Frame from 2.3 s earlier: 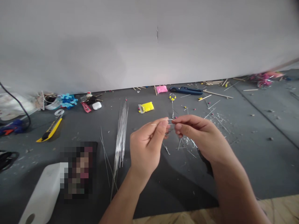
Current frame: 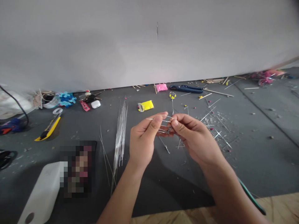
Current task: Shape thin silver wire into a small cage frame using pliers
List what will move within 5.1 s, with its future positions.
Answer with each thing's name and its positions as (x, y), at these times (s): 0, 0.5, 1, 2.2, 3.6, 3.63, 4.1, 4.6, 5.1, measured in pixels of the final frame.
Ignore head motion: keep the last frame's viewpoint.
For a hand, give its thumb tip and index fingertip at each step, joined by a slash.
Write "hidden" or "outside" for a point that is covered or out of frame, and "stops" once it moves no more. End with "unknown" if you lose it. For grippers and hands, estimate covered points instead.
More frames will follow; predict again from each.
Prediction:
small silver wire cage frame: (166, 124) (170, 123) (169, 124) (166, 134) (168, 123) (168, 123) (168, 124) (165, 127) (171, 122)
left hand: (161, 118)/(166, 115) (167, 123)/(173, 119) (166, 123)/(172, 120) (161, 121)/(169, 127) (164, 122)/(168, 118) (164, 122)/(168, 118) (164, 120)/(170, 119) (160, 117)/(167, 117) (168, 124)/(174, 120)
right hand: (172, 121)/(171, 123) (169, 121)/(173, 125) (173, 127)/(167, 124) (174, 137)/(173, 138) (169, 123)/(167, 122) (169, 123)/(167, 122) (171, 124)/(173, 120) (171, 121)/(173, 117) (170, 122)/(175, 116)

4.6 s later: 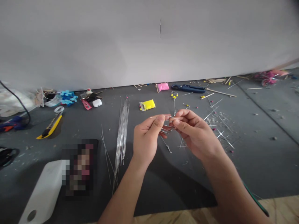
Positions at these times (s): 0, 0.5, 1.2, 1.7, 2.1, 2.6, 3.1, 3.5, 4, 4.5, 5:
small silver wire cage frame: (168, 126) (174, 122) (168, 127) (169, 123) (176, 123) (174, 123) (173, 125) (171, 127) (164, 133) (167, 131) (174, 126)
left hand: (164, 116)/(170, 116) (171, 123)/(177, 119) (164, 117)/(170, 119) (166, 120)/(172, 118) (173, 127)/(180, 123) (171, 127)/(177, 123) (171, 126)/(176, 124) (170, 126)/(175, 127) (162, 121)/(167, 127) (165, 119)/(170, 123) (174, 127)/(174, 120)
right hand: (174, 120)/(177, 117) (173, 121)/(179, 116) (175, 122)/(174, 125) (172, 121)/(174, 124) (175, 122)/(175, 124) (173, 124)/(173, 124) (171, 128)/(173, 127) (172, 131)/(171, 128) (173, 136)/(170, 128) (176, 134)/(175, 132) (178, 127)/(179, 127)

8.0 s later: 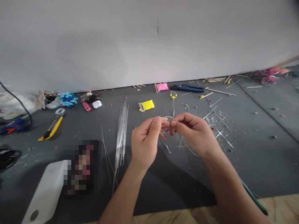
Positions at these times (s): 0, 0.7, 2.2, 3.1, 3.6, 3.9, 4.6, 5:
left hand: (160, 119)/(168, 118) (155, 116)/(164, 124) (168, 126)/(175, 123) (159, 117)/(165, 119) (159, 116)/(161, 117) (160, 117)/(162, 117) (165, 126)/(170, 122) (167, 127)/(171, 123)
right hand: (171, 123)/(171, 127) (172, 131)/(170, 132) (171, 119)/(170, 119) (169, 119)/(169, 122) (171, 120)/(171, 123) (172, 120)/(170, 123) (168, 123)/(166, 126) (168, 124)/(168, 125)

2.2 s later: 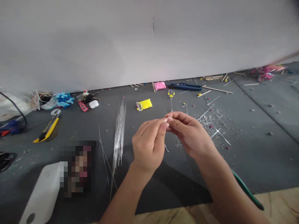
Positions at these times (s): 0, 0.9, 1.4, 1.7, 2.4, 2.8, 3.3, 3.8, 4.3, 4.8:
small silver wire cage frame: (167, 122) (161, 123) (161, 122) (161, 122) (165, 123) (167, 123) (164, 124) (160, 122) stops
left hand: (164, 126)/(171, 122) (155, 116)/(161, 118) (155, 115)/(158, 116) (156, 116)/(158, 117) (162, 125)/(167, 121) (163, 126)/(168, 122) (161, 124)/(165, 121) (157, 121)/(160, 119) (158, 120)/(161, 118) (157, 117)/(158, 120)
right hand: (167, 118)/(167, 118) (165, 118)/(165, 122) (167, 119)/(167, 122) (168, 119)/(167, 123) (165, 122)/(163, 125) (165, 123)/(165, 125) (164, 125)/(162, 125) (161, 125)/(159, 125) (163, 124)/(163, 127) (163, 127)/(162, 131)

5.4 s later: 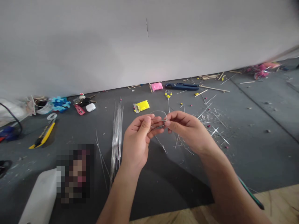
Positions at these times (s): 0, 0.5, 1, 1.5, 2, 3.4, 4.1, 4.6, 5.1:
small silver wire cage frame: (159, 121) (161, 127) (160, 128) (161, 129) (163, 128) (162, 125) (163, 123) stops
left hand: (151, 117)/(155, 118) (156, 126)/(157, 119) (161, 131)/(164, 126) (162, 129)/(161, 122) (162, 127)/(161, 124) (161, 128)/(161, 126) (162, 132)/(162, 119) (160, 126)/(160, 120) (160, 125)/(157, 119)
right hand: (165, 123)/(165, 123) (165, 123)/(166, 124) (162, 128)/(162, 128) (163, 128)/(163, 126) (162, 131)/(162, 126) (163, 127)/(162, 123) (164, 122)/(162, 124) (170, 117)/(169, 117) (172, 117)/(171, 116)

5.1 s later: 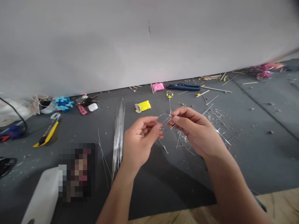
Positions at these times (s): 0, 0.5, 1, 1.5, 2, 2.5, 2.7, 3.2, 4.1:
small silver wire cage frame: (165, 122) (166, 126) (167, 121) (167, 121) (165, 124) (164, 126) (163, 125) (164, 123) (157, 129)
left hand: (161, 125)/(158, 119) (161, 128)/(161, 121) (162, 125)/(159, 116) (158, 124)/(159, 115) (157, 122)/(158, 118) (155, 120)/(157, 117) (152, 118)/(156, 116) (156, 120)/(161, 117) (166, 132)/(157, 119)
right hand: (173, 117)/(172, 116) (170, 121)/(169, 121) (173, 115)/(173, 117) (176, 114)/(175, 117) (174, 116)/(170, 118) (172, 118)/(169, 122) (170, 117)/(168, 121) (171, 117)/(168, 120) (163, 124)/(162, 132)

